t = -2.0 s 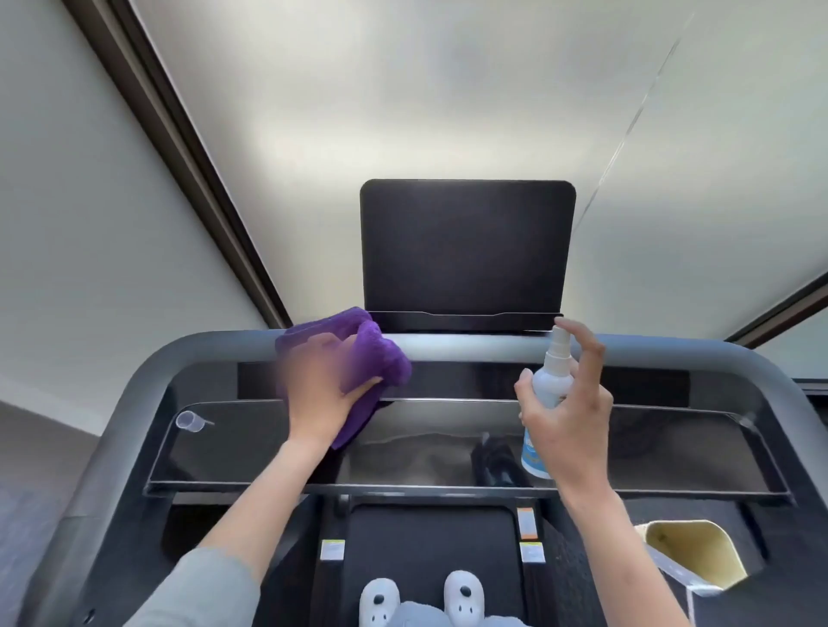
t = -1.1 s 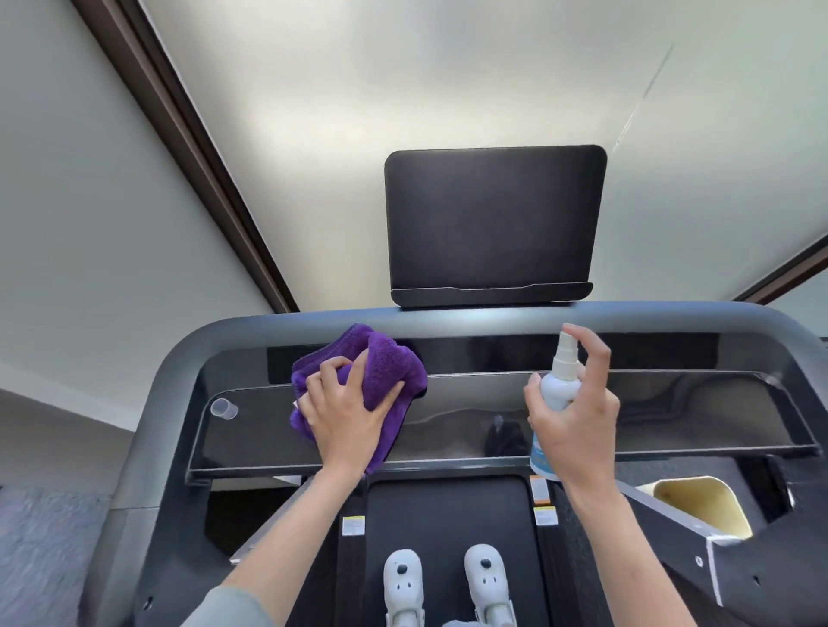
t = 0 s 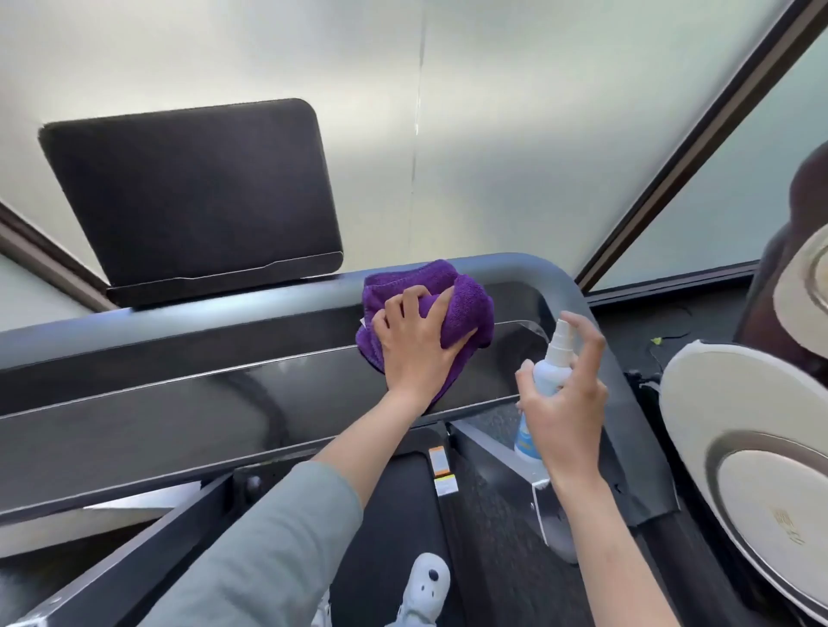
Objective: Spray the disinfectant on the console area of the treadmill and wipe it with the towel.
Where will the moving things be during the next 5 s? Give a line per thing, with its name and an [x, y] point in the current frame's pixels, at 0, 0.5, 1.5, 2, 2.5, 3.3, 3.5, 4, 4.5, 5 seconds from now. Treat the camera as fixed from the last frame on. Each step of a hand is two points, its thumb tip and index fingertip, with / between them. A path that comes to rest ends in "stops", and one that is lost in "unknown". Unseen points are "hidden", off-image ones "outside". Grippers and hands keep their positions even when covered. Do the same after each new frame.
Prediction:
purple microfiber towel: [430, 323] [501, 341] [484, 345] [561, 312] [569, 325] [607, 379] [580, 334] [602, 373] [624, 418] [637, 443]
white and blue disinfectant spray bottle: [546, 388] [605, 426] [640, 469] [658, 488] [668, 491] [708, 494] [722, 512] [733, 541] [779, 626] outside
left hand: [469, 327]/[445, 292] [536, 364]/[520, 326] [514, 356]/[498, 320] [619, 326]/[590, 302] [626, 338]/[599, 313] [670, 411]/[641, 375] [635, 348]/[601, 322] [658, 390]/[621, 360] [679, 446]/[648, 403] [701, 497]/[659, 432]
right hand: [527, 363]/[557, 320] [587, 392]/[628, 352] [642, 442]/[694, 403] [654, 449]/[713, 417] [661, 452]/[722, 416] [689, 443]/[779, 416] [711, 465]/[793, 437] [711, 494]/[801, 465] [740, 568]/outside [757, 599]/outside

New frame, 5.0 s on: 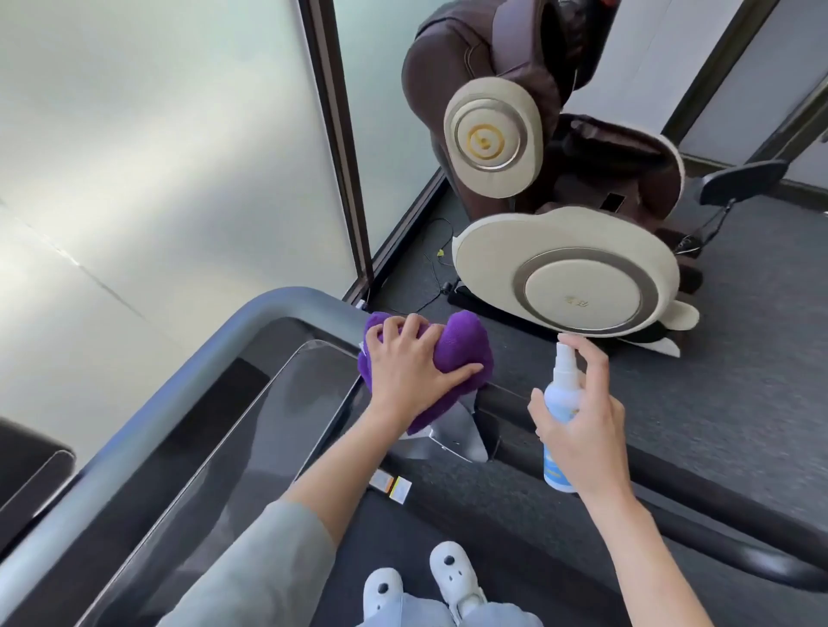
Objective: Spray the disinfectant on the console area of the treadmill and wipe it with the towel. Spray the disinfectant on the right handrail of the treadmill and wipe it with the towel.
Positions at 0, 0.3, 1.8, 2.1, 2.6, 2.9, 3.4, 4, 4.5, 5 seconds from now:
purple microfiber towel: [430, 362] [334, 329] [417, 367] [445, 414] [485, 500] [473, 515] [486, 527] [590, 580] outside [703, 595]
white and blue disinfectant spray bottle: [563, 415] [548, 416] [610, 499] [691, 521] [671, 468] [627, 435] [632, 441] [772, 462] [816, 478] outside
left hand: [478, 362]/[437, 341] [368, 315]/[334, 306] [465, 353]/[435, 347] [468, 388]/[438, 386] [485, 461]/[465, 470] [476, 484]/[449, 486] [483, 489]/[464, 495] [579, 541]/[566, 558] [649, 585]/[638, 601] [694, 555]/[677, 567]
right hand: [533, 394]/[555, 343] [520, 394]/[541, 343] [575, 462]/[610, 416] [651, 494]/[676, 428] [643, 459]/[627, 413] [605, 424]/[583, 377] [610, 435]/[588, 387] [745, 454]/[726, 409] [780, 469]/[777, 428] outside

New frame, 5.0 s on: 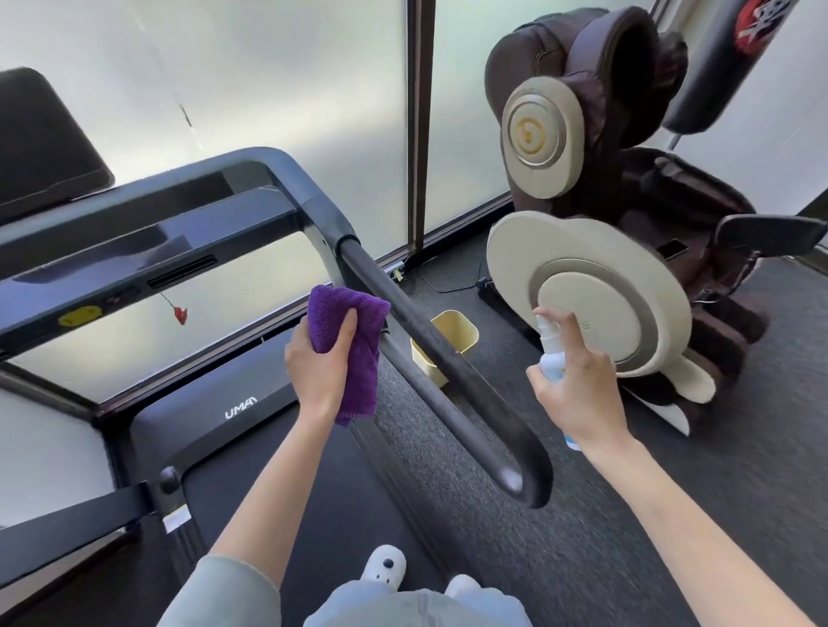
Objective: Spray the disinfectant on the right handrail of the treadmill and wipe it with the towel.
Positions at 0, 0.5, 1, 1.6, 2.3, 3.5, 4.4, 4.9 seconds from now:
purple microfiber towel: [349, 344] [357, 360] [371, 372] [378, 318] [421, 331] [357, 260] [451, 357] [510, 409]
white and blue disinfectant spray bottle: [558, 378] [598, 458] [581, 447] [652, 511] [572, 354] [500, 278] [531, 309] [573, 365]
left hand: [350, 309]/[341, 319] [360, 324]/[351, 332] [372, 336]/[364, 348] [372, 279]/[364, 290] [430, 303]/[399, 308] [379, 236]/[331, 255] [472, 334]/[429, 345] [518, 383]/[480, 398]
right hand: [543, 369]/[539, 313] [571, 448]/[568, 386] [558, 436]/[554, 374] [612, 477]/[631, 423] [555, 353]/[550, 312] [477, 279]/[477, 241] [511, 316]/[508, 287] [550, 371]/[552, 342]

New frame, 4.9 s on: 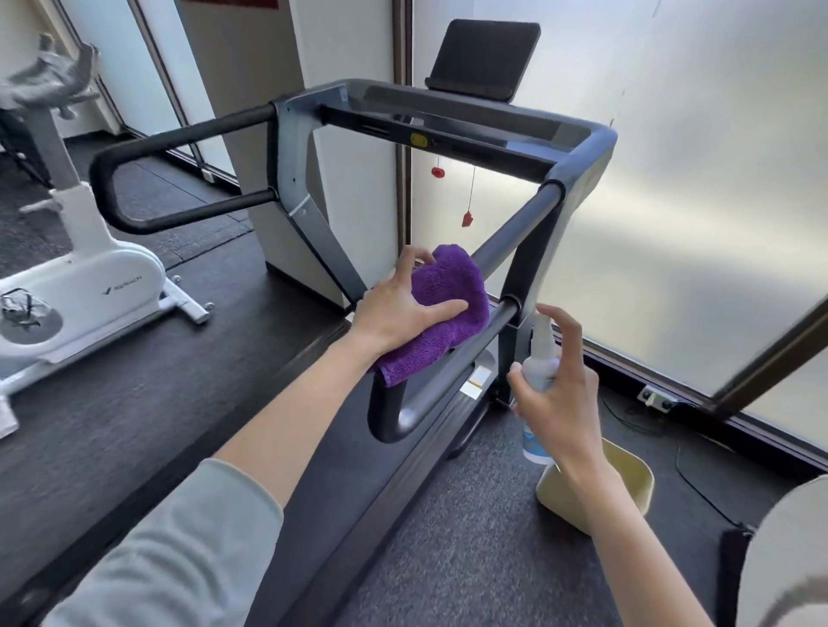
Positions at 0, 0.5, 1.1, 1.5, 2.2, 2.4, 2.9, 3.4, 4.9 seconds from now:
purple microfiber towel: [437, 310] [452, 295] [516, 229] [545, 200] [464, 275] [424, 313] [411, 343] [415, 337] [375, 392]
white and blue disinfectant spray bottle: [540, 388] [541, 364] [601, 266] [625, 262] [580, 316] [557, 354] [548, 388] [514, 398] [485, 443]
left hand: [465, 301]/[429, 267] [480, 284]/[445, 249] [544, 220]/[512, 201] [567, 203]/[533, 191] [491, 283]/[471, 259] [452, 321]/[433, 292] [435, 342]/[400, 301] [444, 326]/[401, 289] [388, 382]/[352, 353]
right hand: [517, 368]/[534, 313] [520, 348]/[541, 292] [587, 257]/[610, 212] [607, 254]/[629, 209] [558, 305]/[584, 251] [536, 341]/[560, 287] [521, 367]/[547, 316] [489, 380]/[505, 327] [460, 423]/[473, 380]

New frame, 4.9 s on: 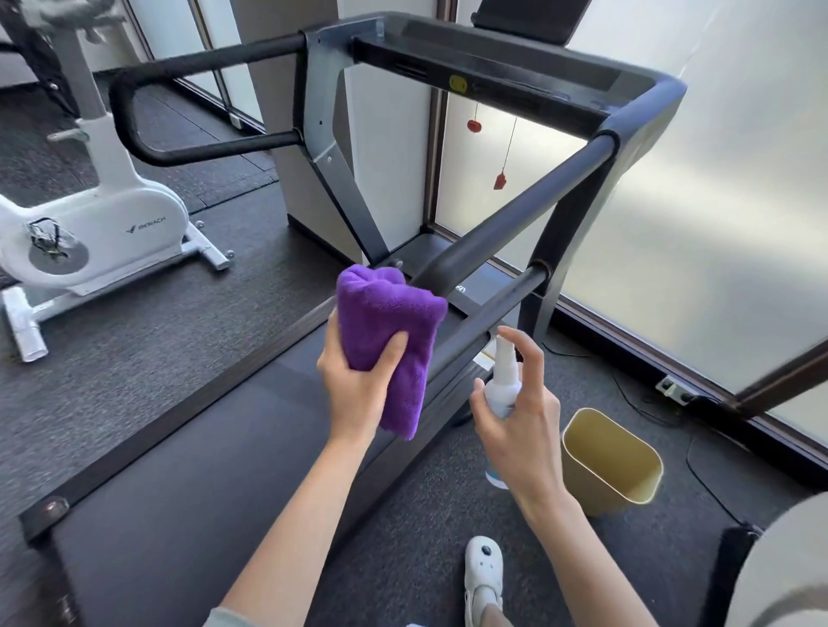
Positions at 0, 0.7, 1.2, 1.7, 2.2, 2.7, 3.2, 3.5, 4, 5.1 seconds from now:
purple microfiber towel: [388, 339] [416, 304] [393, 368] [403, 409] [500, 444] [484, 436] [520, 385] [522, 371] [526, 359] [482, 308]
white and blue disinfectant spray bottle: [502, 406] [520, 393] [530, 403] [548, 372] [544, 351] [534, 347] [582, 299] [571, 298] [598, 285] [591, 285]
left hand: [403, 329]/[366, 295] [444, 311]/[406, 263] [420, 370]/[373, 340] [423, 387]/[368, 381] [505, 414]/[467, 428] [491, 408]/[450, 421] [522, 360]/[488, 372] [524, 346]/[490, 356] [531, 335]/[497, 346] [513, 270]/[468, 265]
right hand: [476, 383]/[497, 336] [492, 369]/[520, 319] [511, 381]/[537, 326] [525, 367]/[528, 310] [520, 356]/[501, 314] [518, 345]/[495, 307] [559, 299]/[549, 263] [553, 298]/[536, 269] [579, 283]/[571, 250] [571, 284]/[561, 249]

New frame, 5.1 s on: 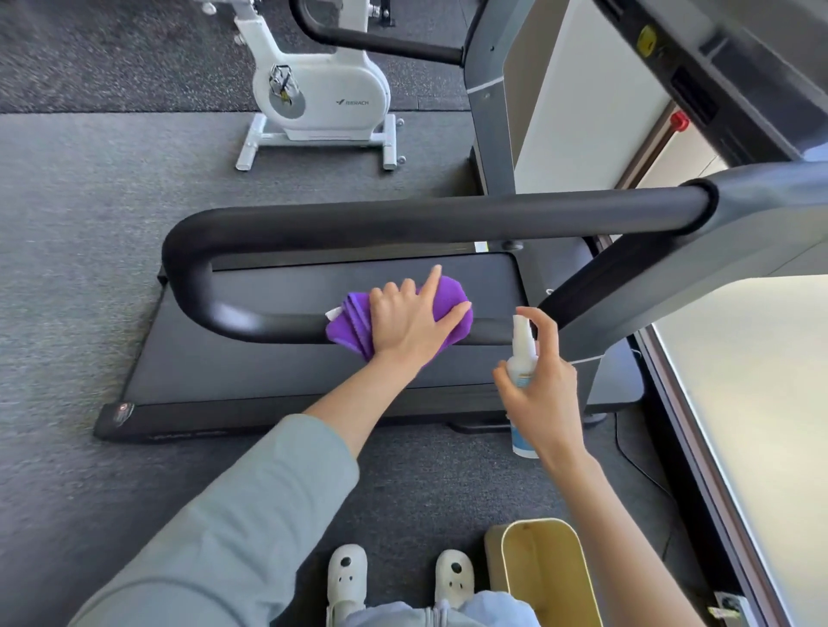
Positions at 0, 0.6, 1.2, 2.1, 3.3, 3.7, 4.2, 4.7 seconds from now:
purple microfiber towel: [401, 318] [303, 325] [486, 324] [414, 317] [330, 323] [473, 319] [407, 325] [260, 341]
white and blue disinfectant spray bottle: [524, 384] [527, 373] [587, 388] [568, 384] [527, 406] [612, 431] [561, 397] [480, 391]
left hand: [464, 303]/[432, 266] [349, 318]/[328, 274] [537, 343]/[533, 283] [478, 314]/[446, 286] [394, 330]/[362, 291] [532, 339]/[509, 286] [464, 330]/[432, 288] [317, 338]/[276, 300]
right hand: [506, 365]/[515, 314] [506, 355]/[517, 303] [562, 366]/[583, 315] [548, 358]/[576, 314] [508, 380]/[528, 333] [585, 403]/[618, 359] [535, 375]/[559, 322] [455, 371]/[465, 318]

